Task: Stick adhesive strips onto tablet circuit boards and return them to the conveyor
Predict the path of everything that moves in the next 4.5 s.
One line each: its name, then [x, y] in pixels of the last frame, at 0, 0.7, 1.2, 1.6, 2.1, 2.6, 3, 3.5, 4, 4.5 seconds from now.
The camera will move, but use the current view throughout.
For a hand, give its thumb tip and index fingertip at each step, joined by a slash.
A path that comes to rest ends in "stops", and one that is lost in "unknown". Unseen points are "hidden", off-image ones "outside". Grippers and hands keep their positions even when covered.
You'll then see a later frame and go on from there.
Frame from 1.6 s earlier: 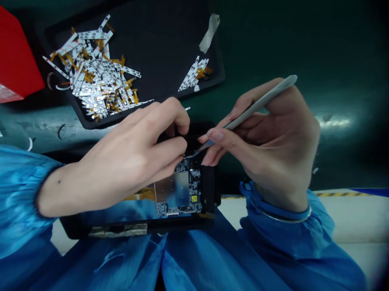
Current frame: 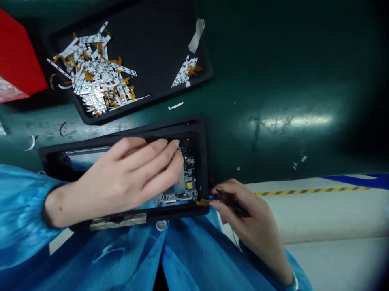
metal tweezers: [231, 202] [223, 228] [206, 228] [209, 226] [210, 233] [207, 231] [201, 225] [197, 219] [207, 214] [203, 219]
left hand: [160, 167]/[181, 159] [166, 140]/[176, 130] [173, 131]/[181, 124] [188, 201]/[189, 192] [171, 183]/[171, 181] [167, 190]/[171, 186] [169, 195]/[174, 194] [166, 196]/[173, 193] [166, 194]/[181, 193] [165, 195]/[180, 195]
right hand: [212, 197]/[215, 197] [197, 210]/[199, 217] [199, 215]/[193, 212] [198, 211]/[195, 213] [199, 212]/[190, 209] [195, 210]/[190, 207] [196, 209]/[188, 207] [189, 206]/[191, 209] stops

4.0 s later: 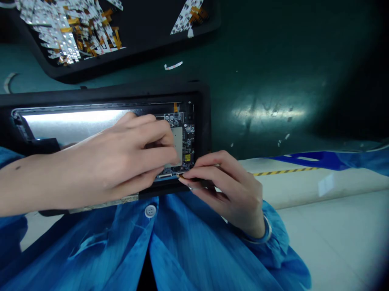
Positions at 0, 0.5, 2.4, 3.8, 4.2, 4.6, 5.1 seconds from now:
metal tweezers: [204, 185] [198, 191] [250, 139] hidden hidden hidden hidden
right hand: [188, 177]/[184, 177] [186, 178]/[185, 180] [213, 127]/[205, 125] unknown

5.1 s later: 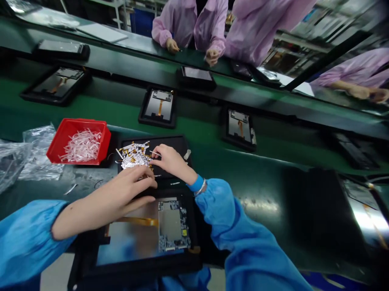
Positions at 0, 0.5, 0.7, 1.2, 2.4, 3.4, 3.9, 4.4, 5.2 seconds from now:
metal tweezers: hidden [170, 158] [171, 161] [185, 162] [187, 201] [182, 208] [209, 185] [201, 178] [202, 177]
white adhesive strip with orange tab: hidden [156, 159] [158, 165] [163, 164] [172, 198] [170, 195] [178, 195] [181, 194] [180, 193]
left hand: [154, 195]/[156, 192] [152, 162]/[150, 163] [159, 163]/[153, 168] [158, 160]/[152, 170] unknown
right hand: [151, 162]/[153, 160] [157, 163]/[162, 164] [157, 167]/[164, 167] [164, 168]/[171, 162] [186, 195]/[175, 198] [183, 201]/[174, 198] [206, 173]/[206, 183] [187, 186]/[200, 179] [186, 186]/[200, 178]

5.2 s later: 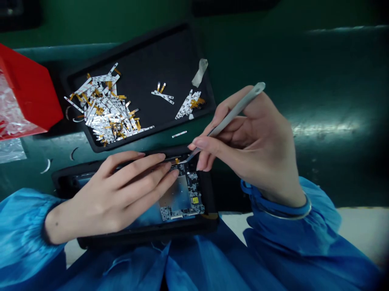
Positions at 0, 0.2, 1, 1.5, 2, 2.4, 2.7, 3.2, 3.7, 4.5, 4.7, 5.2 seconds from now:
metal tweezers: [224, 123] [225, 123] [224, 123] [225, 121] [226, 121] [225, 121] [224, 121] [223, 120] [229, 122] [240, 222] [237, 225] [228, 251]
left hand: [153, 190]/[176, 174] [155, 189]/[175, 173] [155, 187]/[175, 172] [155, 187]/[175, 172] [155, 187]/[176, 172] [155, 185]/[174, 171] [155, 185]/[174, 169] [156, 188]/[174, 170] [154, 181]/[175, 172] [153, 185]/[175, 174] [155, 186]/[179, 177] [196, 212]/[189, 204]
right hand: [187, 148]/[219, 126] [188, 145]/[221, 126] [188, 149]/[222, 127] [186, 147]/[221, 126] [185, 146]/[220, 128] [186, 147]/[220, 127] [186, 147]/[221, 126] [185, 147]/[218, 128] [184, 151]/[218, 132] [216, 213]/[221, 212] [211, 214]/[218, 217] [204, 227]/[198, 230]

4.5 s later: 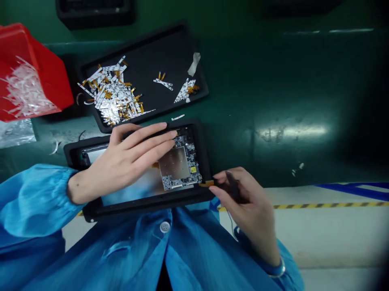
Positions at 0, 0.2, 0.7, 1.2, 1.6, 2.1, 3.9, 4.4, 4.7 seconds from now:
metal tweezers: [233, 186] [231, 189] [223, 210] [208, 214] [201, 207] [197, 199] [231, 117] hidden hidden
open tablet in black holder: [299, 6] [299, 6] [299, 6] [299, 6] [299, 6] [299, 6] [299, 6] outside outside
left hand: [156, 155]/[175, 142] [157, 155]/[178, 143] [194, 181]/[188, 172] [165, 174]/[164, 174] [171, 187]/[179, 180] [173, 189]/[188, 185] [155, 135]/[159, 135] unknown
right hand: [212, 182]/[216, 181] [208, 184]/[214, 184] [201, 195]/[196, 195] [201, 193]/[195, 196] [200, 193]/[194, 193] [194, 196]/[192, 191] [221, 116]/[219, 102] outside outside

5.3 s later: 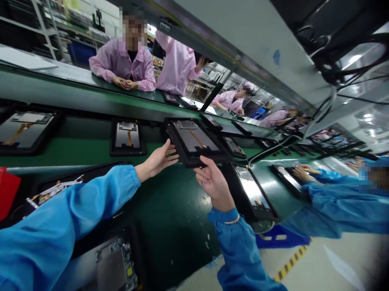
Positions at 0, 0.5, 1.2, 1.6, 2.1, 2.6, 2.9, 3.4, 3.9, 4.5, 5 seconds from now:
metal tweezers: hidden hidden [119, 192] [117, 202] [137, 226] [127, 236] [128, 238] [140, 212] [137, 207] stops
open tablet in black holder: [194, 141] [154, 194] outside stops
white adhesive strip with orange tab: hidden hidden [108, 200] [99, 206] [113, 229] [109, 234] [113, 234] [115, 234] [117, 234] [118, 230] [119, 230]

